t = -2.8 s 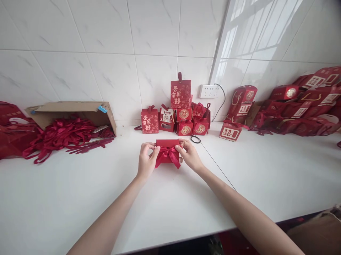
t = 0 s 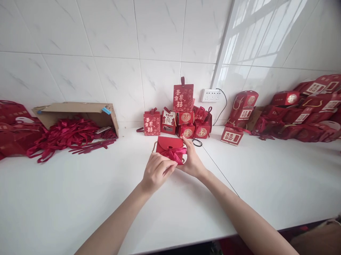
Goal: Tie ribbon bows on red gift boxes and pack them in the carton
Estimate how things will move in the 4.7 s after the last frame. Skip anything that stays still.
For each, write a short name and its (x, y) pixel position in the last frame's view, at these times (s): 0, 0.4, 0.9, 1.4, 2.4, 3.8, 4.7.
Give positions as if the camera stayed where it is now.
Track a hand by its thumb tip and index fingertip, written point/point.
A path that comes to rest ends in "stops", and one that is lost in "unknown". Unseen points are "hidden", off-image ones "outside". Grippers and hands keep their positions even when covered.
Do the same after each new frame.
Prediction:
plain red gift box with bow and gold rope handles: (170, 150) (170, 151) (168, 152) (168, 155) (167, 155) (237, 189) hidden
left hand: (174, 163)/(175, 165) (176, 167)/(178, 167) (178, 173)/(183, 172) (176, 179)/(182, 177) (176, 179)/(182, 178) (154, 154)/(153, 154) unknown
right hand: (172, 162)/(181, 137) (172, 162)/(185, 137) (171, 168)/(188, 138) (172, 171)/(192, 140) (172, 171)/(191, 140) (262, 180)/(231, 191) unknown

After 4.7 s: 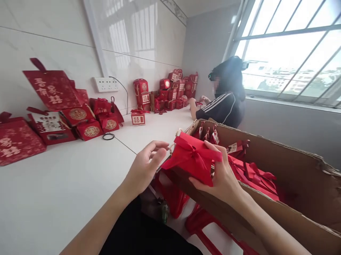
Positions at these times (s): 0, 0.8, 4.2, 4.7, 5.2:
plain red gift box with bow and gold rope handles: (192, 158) (249, 179) hidden hidden hidden
red printed gift box with white label and ribbon: (138, 118) (138, 118) (137, 119) (74, 181) (71, 183)
left hand: (167, 147)/(171, 147) (239, 191)/(251, 189) (97, 173)/(102, 172) (16, 188)/(28, 183) (41, 178)/(53, 178)
right hand: (191, 176)/(202, 143) (251, 192)/(271, 167) (128, 117)/(141, 109) (91, 170)/(73, 153) (82, 189)/(70, 159)

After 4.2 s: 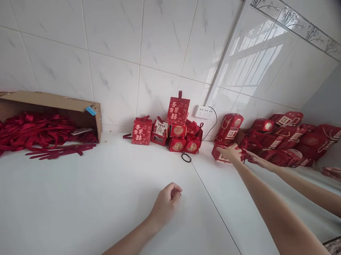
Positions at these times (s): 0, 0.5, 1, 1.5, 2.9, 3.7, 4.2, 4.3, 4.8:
red printed gift box with white label and ribbon: (222, 152) (163, 192) (162, 191) (165, 184) (182, 231) outside outside outside outside
left hand: (180, 194)/(182, 195) (140, 166)/(142, 165) (153, 172)/(155, 174) (158, 174)/(155, 160) (170, 125)/(162, 136) (163, 207)/(158, 209) (177, 235)/(162, 247) (178, 223)/(164, 238) (175, 254)/outside
right hand: (215, 146)/(233, 144) (179, 189)/(171, 161) (170, 206)/(169, 165) (170, 197)/(173, 162) (211, 141)/(207, 146) (234, 197)/(228, 216) (205, 242)/(219, 251) (206, 234)/(220, 243) outside

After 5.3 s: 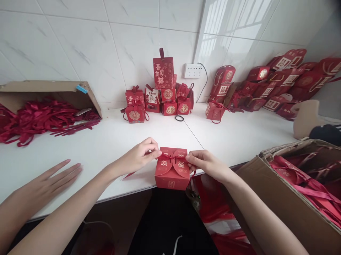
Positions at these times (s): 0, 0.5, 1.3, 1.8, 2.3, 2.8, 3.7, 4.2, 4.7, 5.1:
red printed gift box with white label and ribbon: (173, 169) (171, 171) (174, 175) stops
left hand: (161, 152)/(155, 159) (159, 155)/(154, 167) (162, 161)/(159, 168) (164, 157)/(166, 163) (173, 152)/(180, 160) (171, 154)/(171, 156) (171, 154)/(170, 167) stops
right hand: (184, 156)/(190, 167) (187, 161)/(193, 171) (175, 158)/(169, 161) (173, 157)/(174, 151) (173, 159)/(173, 160) (173, 157)/(185, 157) (178, 155)/(177, 156) (179, 160)/(179, 159) (178, 158)/(176, 160) (177, 158)/(177, 163)

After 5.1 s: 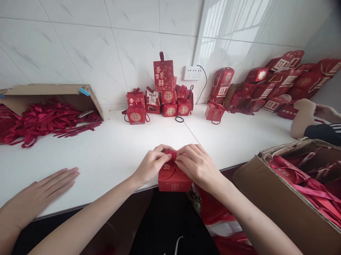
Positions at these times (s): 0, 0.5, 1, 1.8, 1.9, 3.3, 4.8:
left hand: (171, 154)/(173, 166) (172, 153)/(172, 165) (172, 153)/(173, 166) (171, 155)/(170, 166) (171, 155)/(171, 166) (169, 160)/(164, 168) (172, 161)/(176, 164)
right hand: (177, 158)/(177, 163) (178, 157)/(178, 162) (178, 158)/(177, 162) (185, 161)/(187, 162) (183, 162)/(185, 161) (179, 163)/(188, 170) (160, 145)/(162, 148)

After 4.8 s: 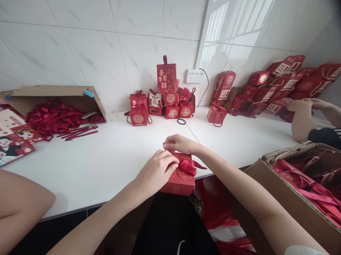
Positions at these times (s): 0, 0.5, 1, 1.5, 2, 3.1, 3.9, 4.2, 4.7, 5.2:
left hand: (176, 163)/(180, 166) (176, 163)/(180, 165) (177, 163)/(179, 166) (177, 162)/(182, 160) (170, 160)/(165, 161) (169, 161)/(165, 163) (177, 162)/(179, 163) (177, 162)/(179, 165) (176, 163)/(180, 168) (172, 164)/(162, 170)
right hand: (163, 147)/(165, 150) (188, 145)/(193, 161) (187, 142)/(185, 144) (193, 143)/(195, 153) (186, 163)/(194, 172) (193, 147)/(197, 154) (166, 156)/(164, 158) (163, 150)/(164, 152) (164, 142)/(166, 145) (186, 164)/(199, 172)

